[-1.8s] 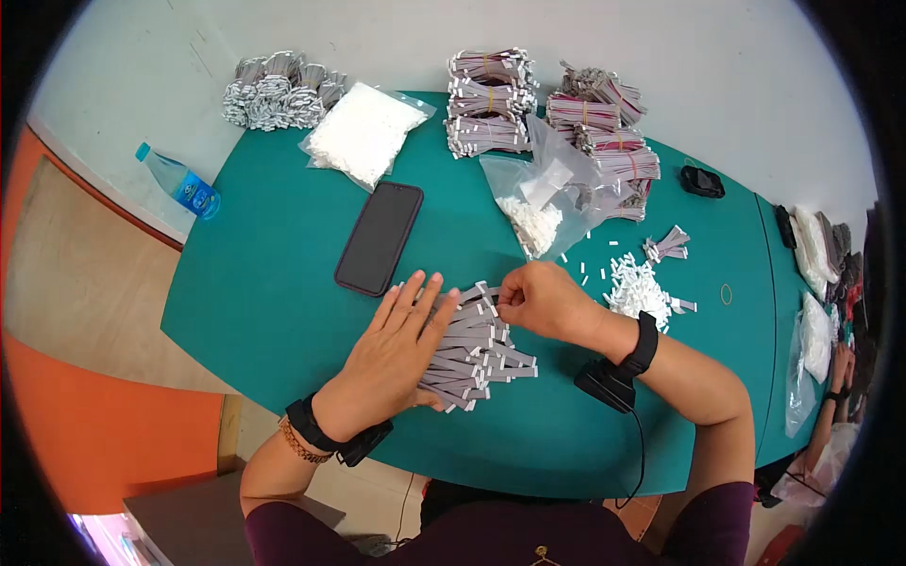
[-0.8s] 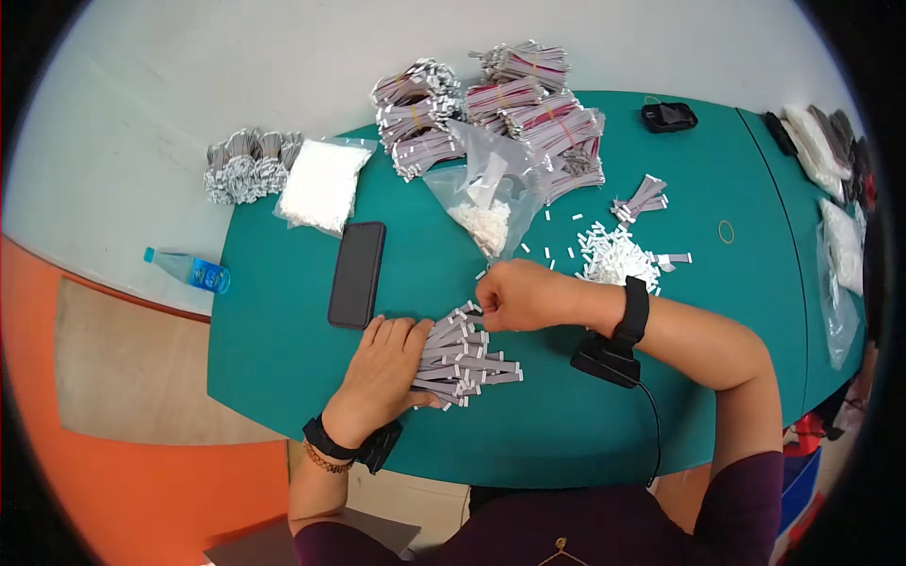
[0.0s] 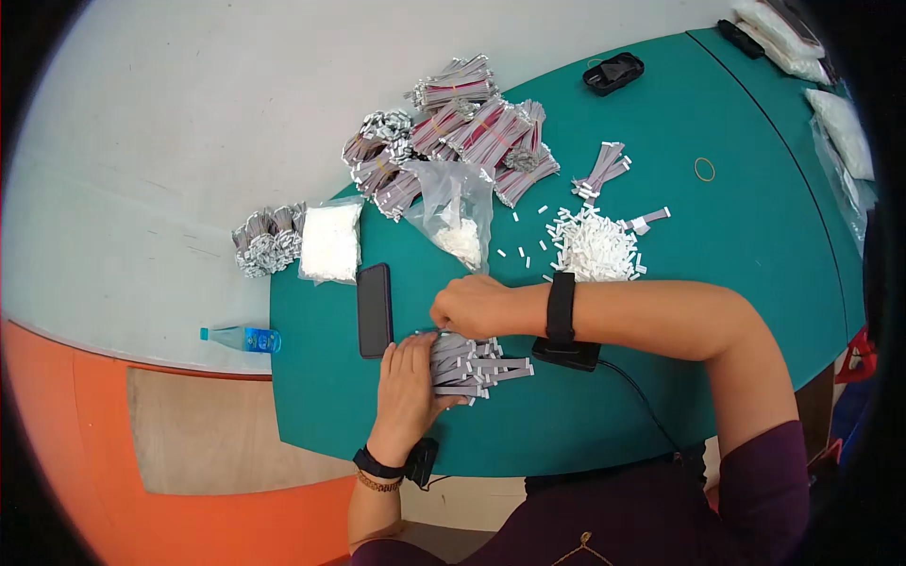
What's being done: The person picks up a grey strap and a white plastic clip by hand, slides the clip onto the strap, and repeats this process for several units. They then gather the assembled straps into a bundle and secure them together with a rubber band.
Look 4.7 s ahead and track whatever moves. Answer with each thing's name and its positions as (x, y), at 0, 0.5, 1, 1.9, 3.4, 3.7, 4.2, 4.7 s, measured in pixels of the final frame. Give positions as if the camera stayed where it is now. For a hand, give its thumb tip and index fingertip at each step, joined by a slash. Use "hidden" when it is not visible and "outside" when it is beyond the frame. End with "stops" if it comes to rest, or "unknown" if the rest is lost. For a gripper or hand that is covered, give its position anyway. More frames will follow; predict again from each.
bundle of grey straps with white clips: (456, 366) (464, 374) (468, 367) (484, 390) (506, 312) (525, 310) (539, 320) (541, 320)
left hand: (458, 401)/(434, 332) (461, 408)/(443, 317) (467, 394)/(463, 327) (479, 405)/(475, 376) (534, 315)/(512, 277) (575, 327)/(551, 286) (587, 327)/(569, 299) (582, 326)/(561, 296)
right hand: (455, 325)/(452, 327) (449, 339)/(464, 332) (464, 341)/(465, 339) (515, 327)/(515, 328) (564, 341)/(564, 321) (582, 340)/(581, 318) (608, 343)/(611, 323) (603, 337)/(606, 326)

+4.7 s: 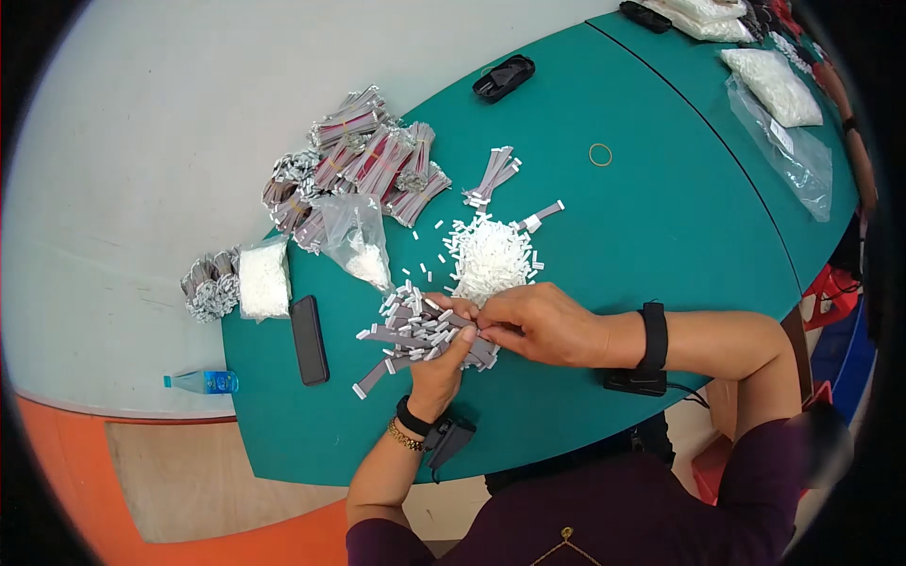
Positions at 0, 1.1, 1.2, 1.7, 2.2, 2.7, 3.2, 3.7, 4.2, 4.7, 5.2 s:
bundle of grey straps with white clips: (429, 330) (431, 358) (431, 360) (435, 344) (436, 349) (457, 331) (447, 336) (434, 344) (440, 356) (444, 357) (447, 340)
left hand: (474, 331)/(446, 305) (484, 345)/(466, 313) (490, 352)/(475, 319) (490, 353)/(474, 318) (498, 351)/(478, 317) (495, 346)/(472, 306) (489, 340)/(468, 308) (492, 345)/(463, 310) (487, 348)/(460, 312) (489, 349)/(460, 312) (479, 335)/(449, 301)
right hand: (493, 338)/(494, 327) (428, 361)/(397, 347) (433, 367)/(410, 357) (446, 378)/(412, 365) (410, 373)/(409, 362) (395, 266)/(401, 249) (481, 326)/(465, 316) (421, 399)/(377, 357) (428, 400)/(396, 353) (431, 397)/(409, 356) (423, 373)/(389, 325)

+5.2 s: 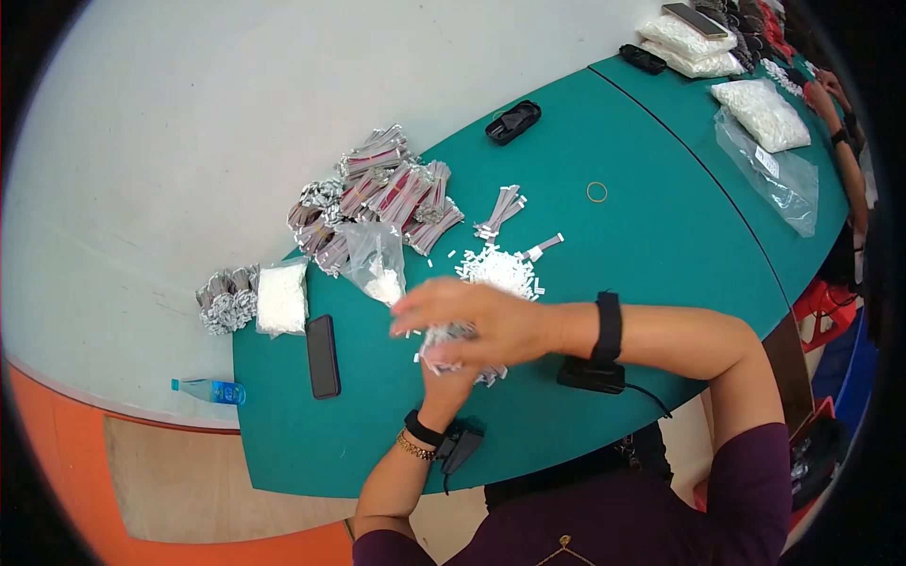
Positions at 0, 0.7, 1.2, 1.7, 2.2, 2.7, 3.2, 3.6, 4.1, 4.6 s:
bundle of grey straps with white clips: (457, 352) (445, 334) (460, 313) (470, 299) (456, 322) (410, 322) (439, 305) (434, 306) (431, 309) (452, 313)
yellow rubber band: (597, 192) (597, 192) (597, 192) (597, 192) (597, 192) (597, 192) (557, 232) (504, 282) (494, 290) (473, 299)
left hand: (486, 349)/(460, 318) (446, 314)/(446, 282) (487, 312)/(463, 268) (479, 326)/(464, 275) (509, 326)/(500, 287) (444, 308)/(430, 304) (466, 295)/(460, 295) (470, 297)/(460, 292) (468, 300)/(461, 298) (485, 307)/(478, 304)
right hand: (438, 370)/(410, 328) (474, 371)/(447, 294) (485, 348)/(474, 301) (480, 339)/(463, 321) (482, 363)/(472, 330) (511, 296)/(502, 267) (595, 195)/(596, 193) (509, 273)/(512, 276) (507, 288)/(510, 286) (492, 298)/(492, 294)

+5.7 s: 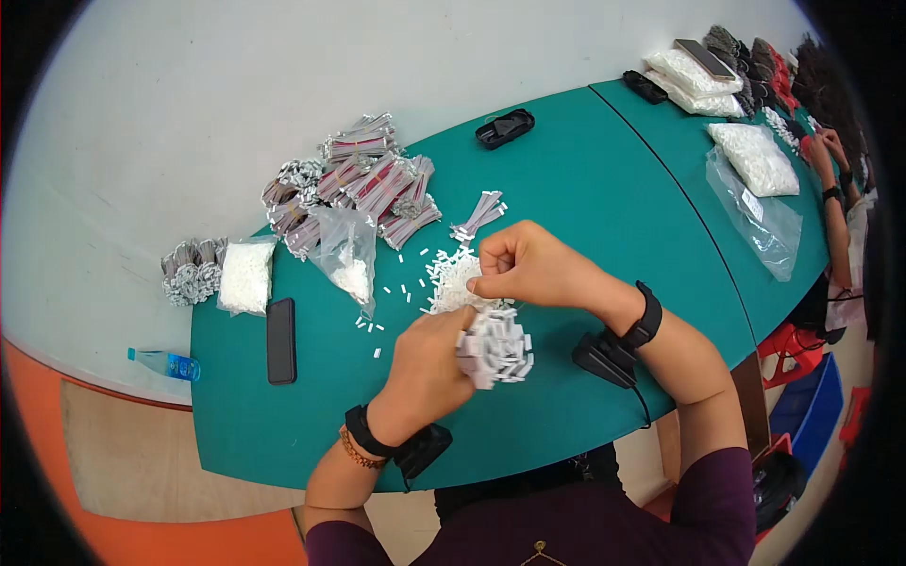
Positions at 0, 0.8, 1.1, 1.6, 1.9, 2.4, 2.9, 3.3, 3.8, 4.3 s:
bundle of grey straps with white clips: (484, 348) (491, 374) (488, 374) (493, 364) (494, 362) (386, 305) (431, 311) (421, 298) (451, 336) (476, 368)
yellow rubber band: (471, 303) (473, 362) (473, 358) (474, 343) (468, 326) (439, 309) (462, 331) hidden hidden hidden
left hand: (488, 357)/(481, 328) (472, 365)/(476, 321) (467, 365)/(467, 326) (480, 358)/(476, 304) (487, 361)/(458, 278) (417, 305)/(404, 269) (459, 322)/(456, 302) (460, 311)/(442, 284) (464, 339)/(449, 298) (462, 379)/(451, 360)
right hand: (474, 288)/(507, 287) (488, 360)/(491, 349) (492, 355)/(483, 346) (491, 337)/(496, 335) (464, 311)/(460, 301) (469, 316)/(478, 319) (486, 331)/(474, 328) (473, 347)/(469, 338) (480, 343)/(475, 329) (481, 350)/(491, 340)

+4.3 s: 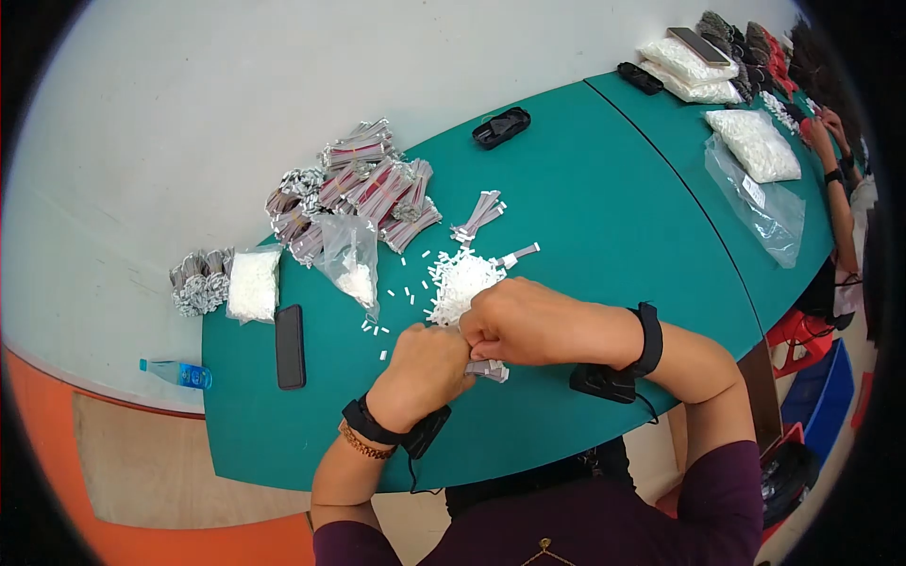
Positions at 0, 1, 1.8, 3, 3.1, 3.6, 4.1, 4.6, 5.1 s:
bundle of grey straps with white clips: (478, 366) (480, 365) (450, 323) (425, 298) (425, 297) (470, 347) (472, 350) (411, 316) (431, 317)
left hand: (464, 378)/(453, 359) (461, 378)/(475, 344) (439, 326)/(452, 292) (440, 315)/(426, 282) (450, 318)/(438, 287) (467, 359)/(472, 329) (464, 368)/(469, 327) (443, 340)/(416, 287) (441, 327)/(417, 284)
right hand: (481, 349)/(490, 339) (471, 350)/(474, 339) (471, 295)/(474, 295) (462, 293)/(476, 287) (464, 289)/(477, 282) (462, 309)/(471, 300) (477, 312)/(478, 313) (461, 299)/(447, 295) (466, 292)/(455, 288)

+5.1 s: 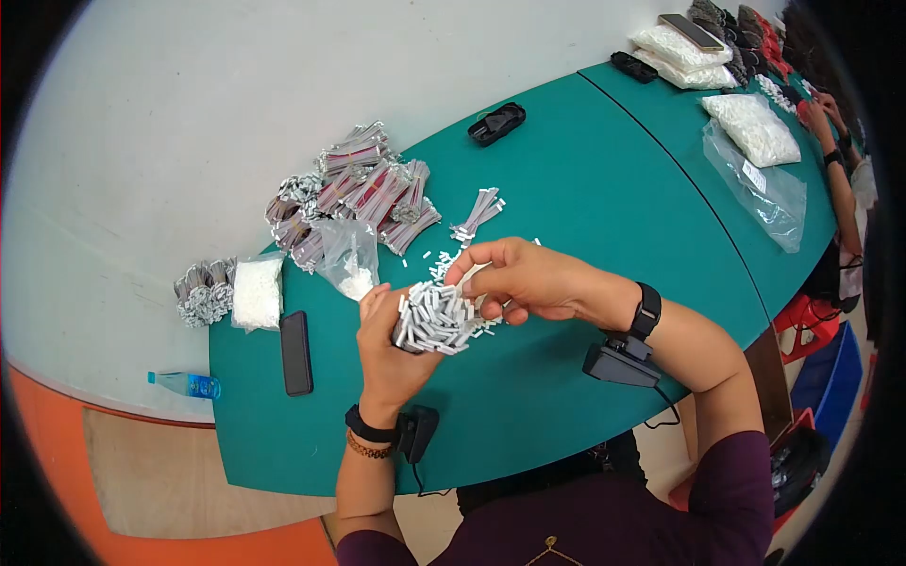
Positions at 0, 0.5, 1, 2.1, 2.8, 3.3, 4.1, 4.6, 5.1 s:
bundle of grey straps with white clips: (432, 318) (402, 327) (397, 322) (440, 319) (439, 325) (436, 321) (444, 328) stops
left hand: (443, 328)/(416, 287) (404, 339)/(411, 283) (361, 309)/(412, 267) (401, 303)/(462, 295) (455, 322)/(469, 306) (436, 313)/(458, 304) (461, 337)/(466, 314) (457, 344)/(464, 324) (474, 341)/(476, 315)
right hand: (466, 292)/(455, 289) (459, 284)/(450, 285) (456, 286)/(451, 282) (456, 305)/(451, 291) (453, 303)/(457, 278) (456, 304)/(445, 294) (455, 312)/(444, 301) (464, 326)/(455, 313) (467, 300)/(465, 288)

